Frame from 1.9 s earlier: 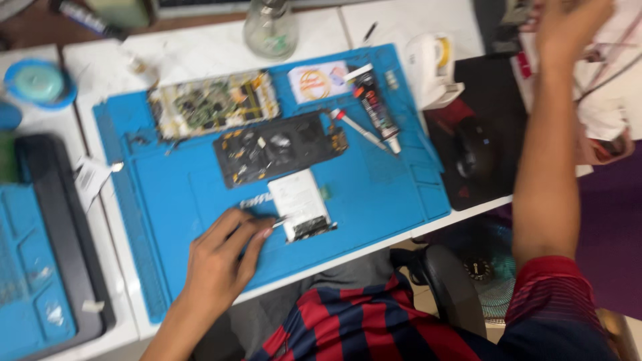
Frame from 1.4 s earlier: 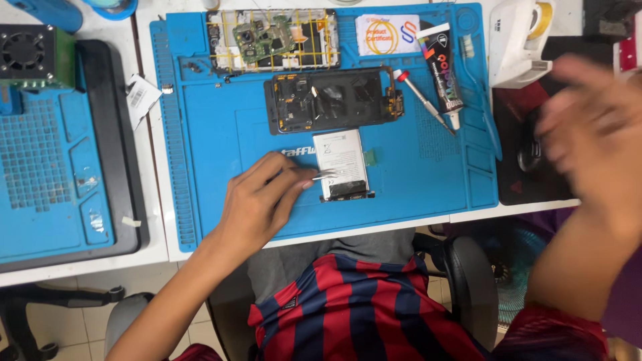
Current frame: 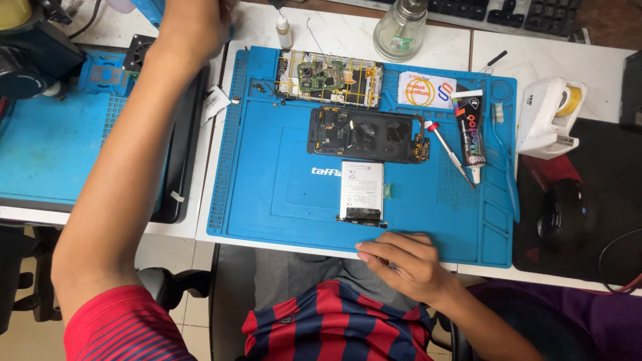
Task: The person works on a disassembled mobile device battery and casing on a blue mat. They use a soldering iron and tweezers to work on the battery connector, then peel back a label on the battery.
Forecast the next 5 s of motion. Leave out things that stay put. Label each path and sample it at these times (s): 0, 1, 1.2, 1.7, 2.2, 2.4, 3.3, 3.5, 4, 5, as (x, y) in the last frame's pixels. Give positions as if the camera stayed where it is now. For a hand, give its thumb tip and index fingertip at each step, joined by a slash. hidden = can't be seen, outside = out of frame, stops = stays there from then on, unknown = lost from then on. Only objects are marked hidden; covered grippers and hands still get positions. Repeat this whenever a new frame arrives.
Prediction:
flat phone battery with white label: (362, 193) (362, 193) (362, 193) (362, 193) (377, 199) (378, 198) stops
metal tweezers: (392, 266) (473, 144) (469, 140) (469, 158) stops
left hand: (227, 12)/(230, 9) (354, 204)/(367, 170) (343, 221)/(368, 185) (337, 205)/(362, 180) (351, 202)/(358, 172) (349, 201)/(362, 172) (375, 220)/(374, 191) (374, 217)/(374, 191) (374, 214)/(365, 188) (362, 221)/(372, 203)
right hand: (351, 249)/(352, 241) (473, 159)/(478, 141) (472, 158)/(476, 143) (391, 228)/(392, 208) (401, 216)/(396, 189) (406, 215)/(397, 194) (408, 216)/(403, 195) (408, 215)/(402, 199) (401, 214)/(405, 203) (398, 211)/(411, 205)

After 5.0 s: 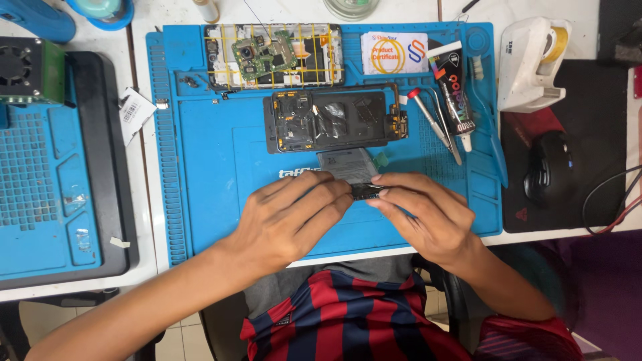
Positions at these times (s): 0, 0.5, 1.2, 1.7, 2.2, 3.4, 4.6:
left hand: (334, 218)/(342, 198) (336, 211)/(341, 191) (338, 213)/(335, 193) (336, 227)/(334, 221) (326, 207)/(345, 189) (353, 203)/(364, 194) (338, 196)/(349, 194)
right hand: (373, 196)/(386, 189) (378, 193)/(382, 186) (369, 205)/(380, 190) (373, 207)/(365, 193) (370, 206)/(370, 200) (374, 207)/(376, 201) (373, 206)/(375, 200)

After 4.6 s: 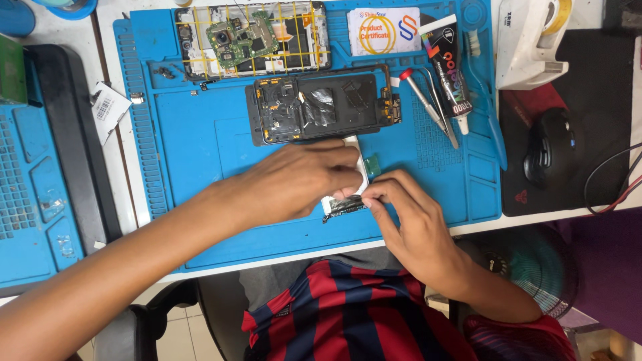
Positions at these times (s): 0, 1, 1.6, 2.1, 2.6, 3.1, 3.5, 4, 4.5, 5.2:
flat phone battery with white label: (343, 179) (341, 177) (345, 176) (352, 182) (358, 185) (358, 189) (359, 185) (358, 174) (349, 160) (359, 162)
left hand: (330, 192)/(341, 189) (338, 237)/(340, 218) (335, 204)/(331, 188) (337, 205)/(341, 197) (343, 206)/(341, 197) (349, 202)/(356, 181) (344, 200)/(349, 192) (345, 185)/(348, 171) (352, 180)/(341, 159) (350, 169)/(343, 163)
right hand: (367, 200)/(370, 194) (373, 204)/(372, 197) (372, 204)/(373, 179) (375, 203)/(384, 162) (381, 197)/(389, 164) (378, 193)/(373, 180) (377, 194)/(374, 174) (376, 173)/(379, 167) (378, 158)/(372, 150) (376, 161)/(373, 156)

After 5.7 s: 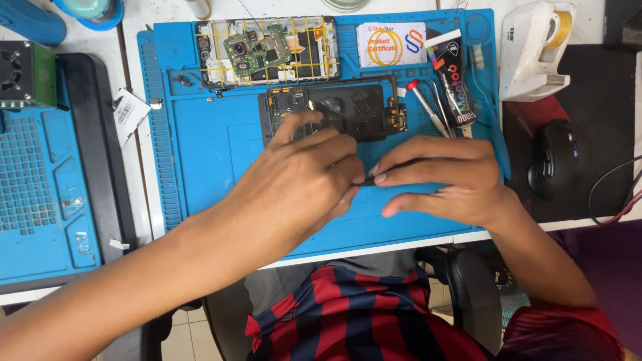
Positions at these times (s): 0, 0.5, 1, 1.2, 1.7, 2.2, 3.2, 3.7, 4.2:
flat phone battery with white label: (366, 182) (360, 188) (372, 175) (342, 173) (345, 178) (347, 177) (358, 196) (364, 207) (361, 209)
left hand: (352, 199)/(352, 186) (348, 205)/(355, 190) (379, 208)/(385, 171) (459, 220)/(475, 184) (471, 259)/(478, 236) (476, 268)/(491, 242) (407, 232)/(401, 215) (356, 218)/(328, 167) (343, 221)/(328, 211)
right hand: (382, 201)/(382, 176) (381, 194)/(377, 182) (380, 187)/(380, 166) (372, 179)/(372, 150) (355, 155)/(359, 135) (356, 155)/(360, 137) (383, 203)/(388, 187) (380, 212)/(381, 203) (377, 220)/(382, 209)

